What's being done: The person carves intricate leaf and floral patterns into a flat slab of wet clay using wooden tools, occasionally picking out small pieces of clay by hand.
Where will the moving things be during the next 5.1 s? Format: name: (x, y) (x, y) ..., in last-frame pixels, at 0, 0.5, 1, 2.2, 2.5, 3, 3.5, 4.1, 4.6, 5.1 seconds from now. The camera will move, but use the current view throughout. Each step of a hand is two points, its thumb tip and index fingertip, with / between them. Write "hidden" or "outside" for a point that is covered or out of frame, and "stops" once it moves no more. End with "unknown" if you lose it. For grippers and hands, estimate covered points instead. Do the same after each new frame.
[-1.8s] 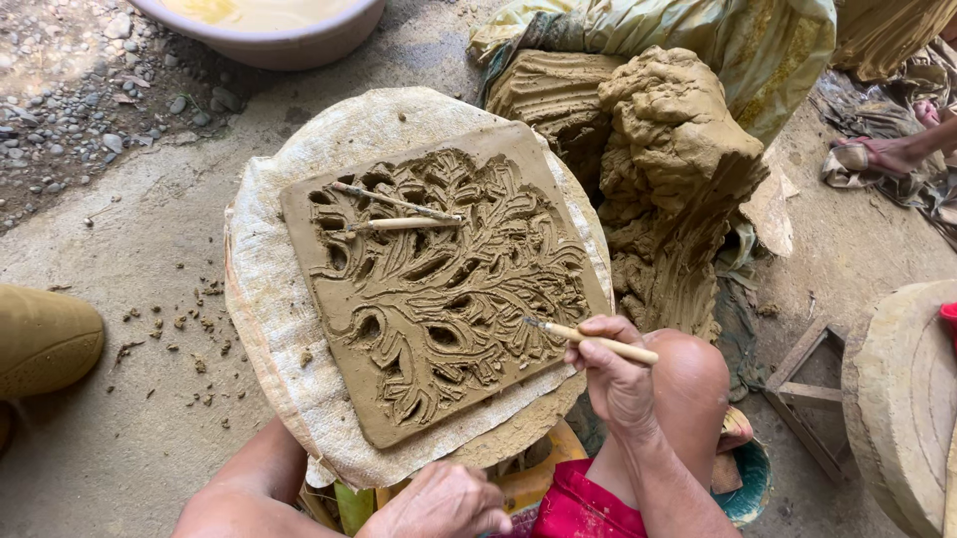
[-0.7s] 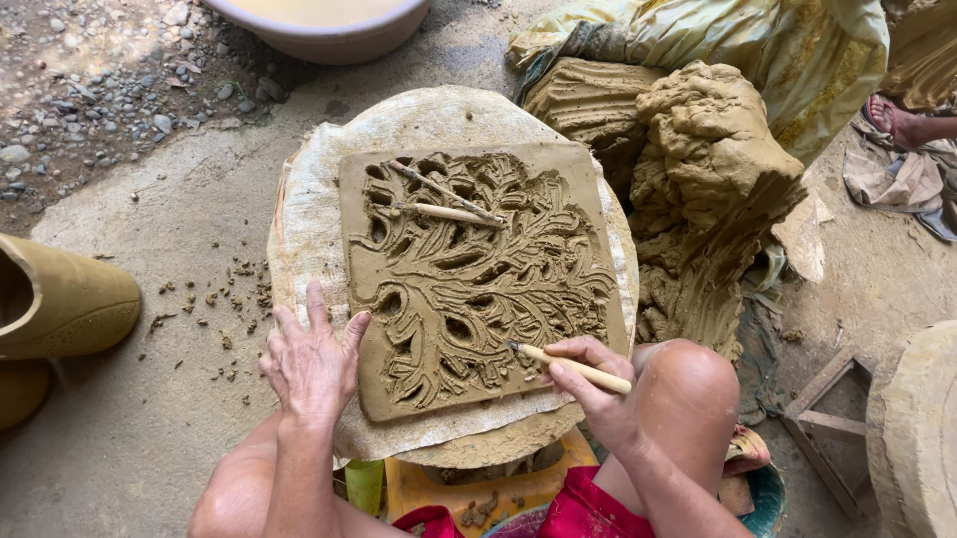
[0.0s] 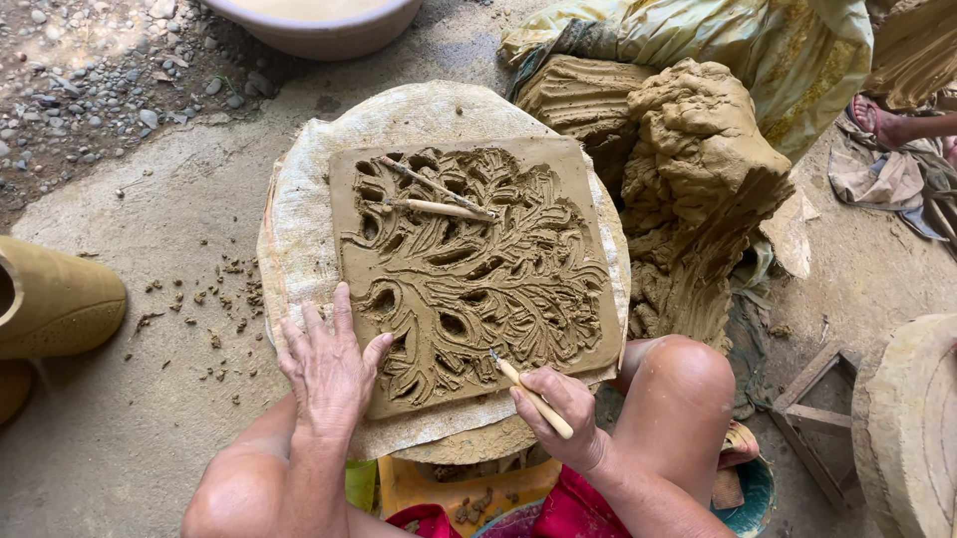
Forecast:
wooden-handled carving tool: (532, 396) (527, 388) (524, 385) (548, 331) (545, 330) (543, 331) (533, 356) (544, 366) (535, 367) (532, 361)
left hand: (391, 335)/(341, 287) (391, 338)/(343, 287) (396, 346)/(349, 289) (399, 354)/(356, 292) (399, 353)/(356, 291) (399, 354)/(356, 292) (460, 352)/(440, 319) (320, 323)/(283, 294) (357, 342)/(315, 304) (366, 345)/(326, 305)
right hand: (513, 387)/(524, 380) (510, 381)/(521, 374) (504, 375)/(513, 369) (533, 336)/(547, 322) (532, 334)/(545, 321) (532, 332)/(544, 323) (529, 363)/(528, 352) (527, 358)/(531, 353) (515, 359)/(522, 356) (514, 353)/(519, 350)

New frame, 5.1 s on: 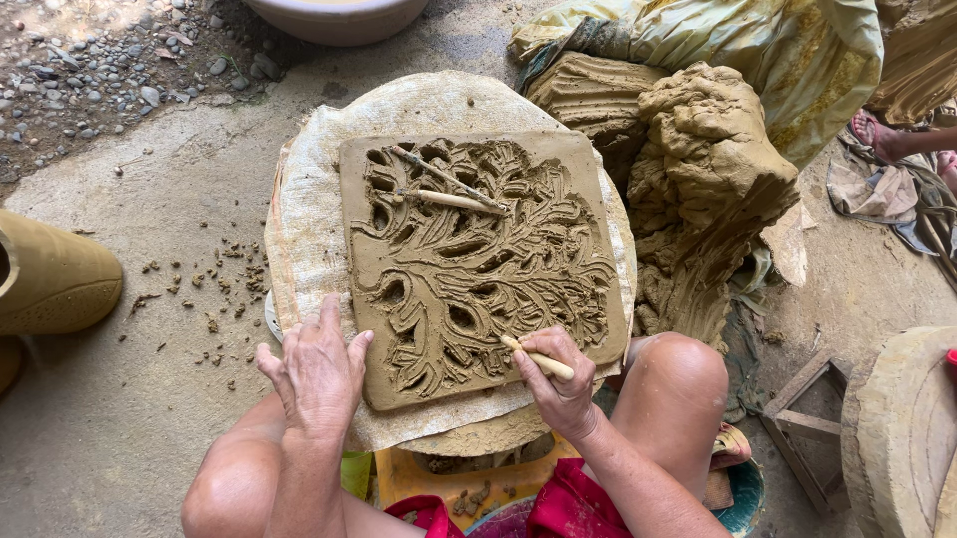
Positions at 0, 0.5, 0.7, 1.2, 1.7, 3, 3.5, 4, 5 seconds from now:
wooden-handled carving tool: (537, 357) (541, 349) (545, 344) (538, 370) (535, 372) (516, 380) (577, 344) (539, 370) (581, 333)
left hand: (369, 337)/(330, 295) (375, 343)/(338, 295) (372, 340)/(336, 295) (473, 355)/(469, 334) (365, 322)/(319, 284) (385, 328)/(342, 281) (389, 321)/(343, 278) (491, 375)/(479, 356) (373, 339)/(301, 276)
right hand: (519, 348)/(524, 345) (527, 343)/(526, 343) (536, 337)/(535, 337) (526, 379)/(526, 364) (518, 367)/(521, 362) (498, 373)/(501, 369) (559, 345)/(559, 341) (527, 385)/(528, 370) (581, 336)/(580, 325)

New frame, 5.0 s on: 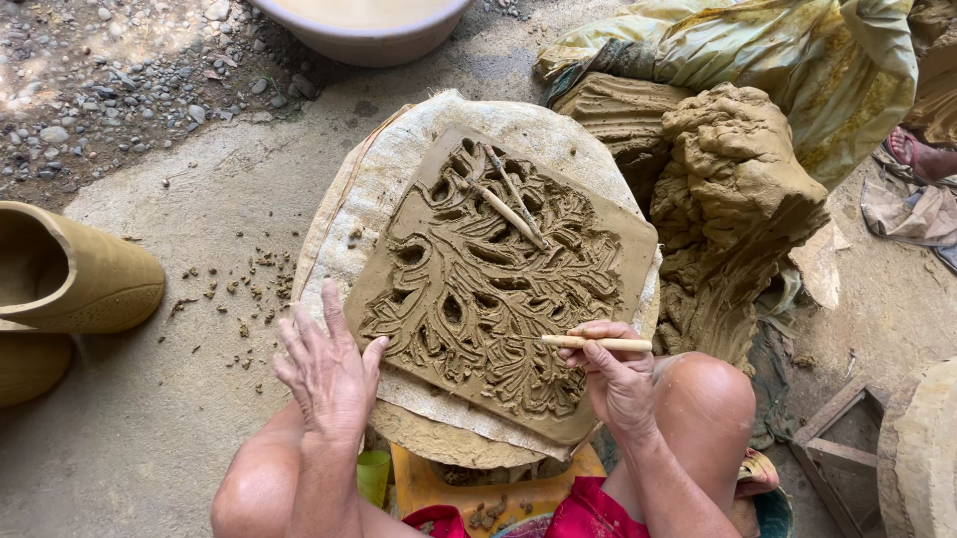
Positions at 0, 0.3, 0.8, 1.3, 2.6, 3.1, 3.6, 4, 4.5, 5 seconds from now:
wooden-handled carving tool: (592, 342) (590, 343) (595, 344) (593, 339) (511, 290) (504, 292) (500, 291) (499, 286) (502, 289) (512, 284)
carved square clay slab: (499, 284) (501, 282) (499, 288) (500, 287) (480, 272) stops
round sack-covered turntable: (477, 279) (474, 278) (475, 281) (475, 281) (445, 254) stops
left hand: (387, 343)/(320, 280) (392, 353)/(332, 284) (395, 350)/(343, 285) (394, 345)/(346, 287) (373, 256)/(335, 221) (382, 257)/(344, 224) (384, 258)/(344, 224) (382, 257)/(344, 225) (391, 260)/(349, 223) (408, 248)/(389, 224)
right hand: (592, 346)/(591, 334) (586, 347)/(588, 334) (594, 345)/(592, 336) (592, 342)/(591, 332) (489, 299)/(491, 291) (485, 299)/(487, 293) (480, 300)/(487, 292) (480, 293)/(489, 288) (482, 295)/(491, 290) (493, 288)/(499, 291)

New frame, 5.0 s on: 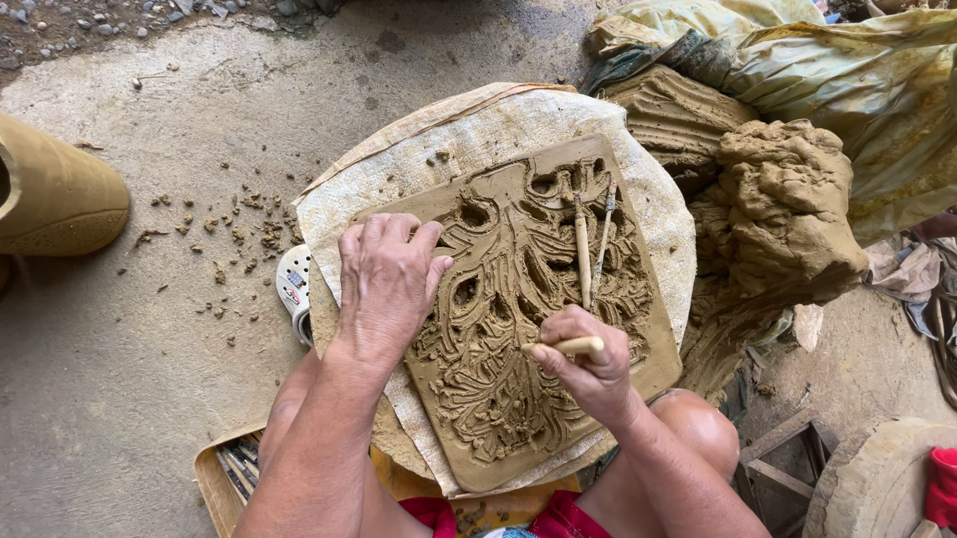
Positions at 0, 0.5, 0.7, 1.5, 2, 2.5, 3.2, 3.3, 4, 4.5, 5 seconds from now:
wooden-handled carving tool: (562, 347) (604, 355) (619, 355) (542, 422) (540, 421) (534, 418) (570, 391) (566, 388) (552, 380) (558, 374) (609, 360)
left hand: (446, 264)/(430, 233) (537, 341)/(533, 315) (543, 337)/(535, 326) (450, 243)/(383, 159) (461, 247)/(395, 165) (465, 249)/(400, 167) (467, 256)/(405, 171) (467, 257)/(407, 172) (469, 257)/(407, 173) (471, 259)/(411, 176) (518, 298)/(504, 254)
right hand: (540, 345)/(546, 349) (592, 358)/(598, 342) (611, 365)/(616, 349) (520, 411)/(530, 407) (519, 409)/(530, 407) (513, 406)/(520, 406) (548, 379)/(558, 382) (545, 377)/(555, 379) (532, 368)/(540, 372) (543, 364)/(543, 372) (603, 353)/(605, 352)

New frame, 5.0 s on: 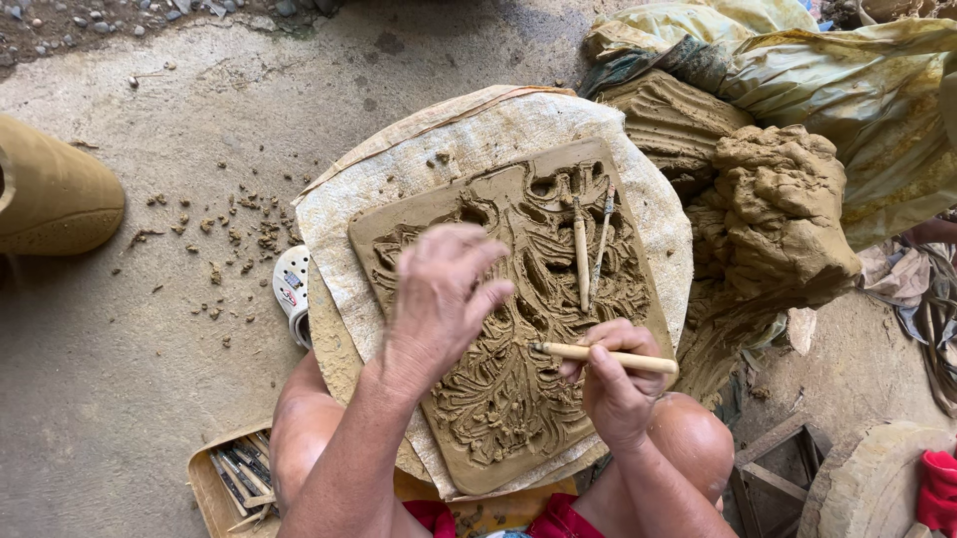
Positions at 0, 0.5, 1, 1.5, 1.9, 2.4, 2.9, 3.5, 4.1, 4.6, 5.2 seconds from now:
wooden-handled carving tool: (604, 356) (595, 374) (549, 370) (536, 358) (584, 359) (620, 354) (563, 378) (550, 370) (541, 365) (546, 358) (604, 349)
left hand: (513, 294)/(500, 250) (463, 261)/(472, 252) (454, 242)/(410, 169) (462, 251)/(422, 177) (487, 263)/(467, 218) (530, 315)/(515, 318) (434, 233)/(404, 176) (455, 248)/(431, 194) (462, 251)/(436, 196) (467, 255)/(440, 198) (548, 318)/(545, 302)
right hand: (598, 349)/(600, 348) (582, 366)/(583, 367) (524, 359)/(535, 358) (515, 345)/(523, 353) (570, 351)/(571, 346) (632, 364)/(630, 347) (546, 367)/(551, 369) (530, 357)/(539, 359) (523, 354)/(526, 357) (534, 351)/(531, 355) (593, 360)/(596, 340)

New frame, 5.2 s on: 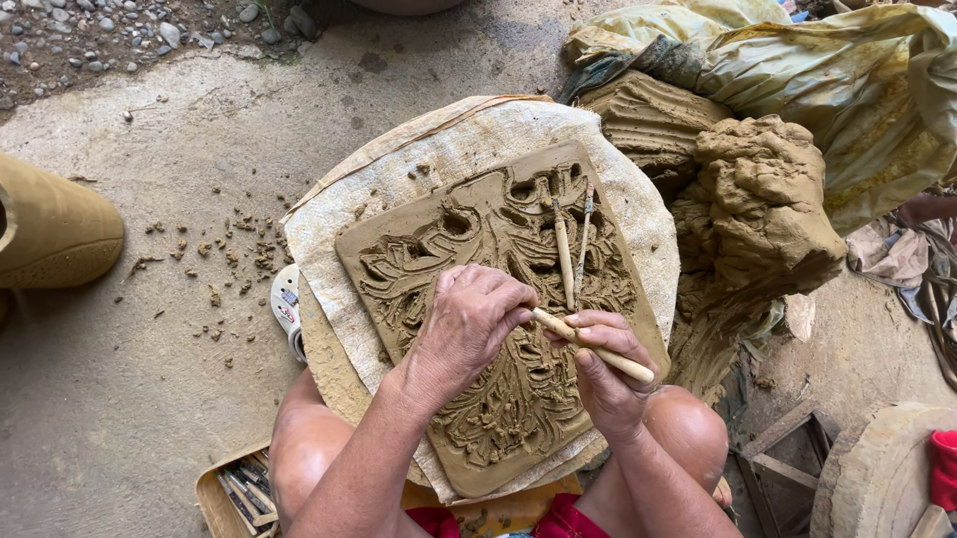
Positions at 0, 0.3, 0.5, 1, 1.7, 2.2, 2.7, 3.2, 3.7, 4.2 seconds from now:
wooden-handled carving tool: (591, 344) (597, 350) (603, 362) (530, 367) (520, 370) (587, 349) (568, 364) (542, 362) (523, 362) (524, 358)
left hand: (533, 317)/(529, 302) (518, 309)/(518, 300) (419, 247)/(429, 219) (426, 248)/(373, 177) (433, 254)/(382, 183) (525, 322)/(519, 310) (444, 248)/(399, 235) (439, 260)/(368, 182) (446, 261)/(381, 185) (457, 269)/(405, 192)
right hand: (581, 356)/(582, 336) (601, 366)/(595, 344) (585, 366)/(580, 358) (507, 358)/(517, 360) (502, 361)/(507, 361) (579, 358)/(582, 344) (561, 360)/(560, 357) (521, 355)/(528, 353) (502, 352)/(510, 353) (504, 350)/(512, 355)

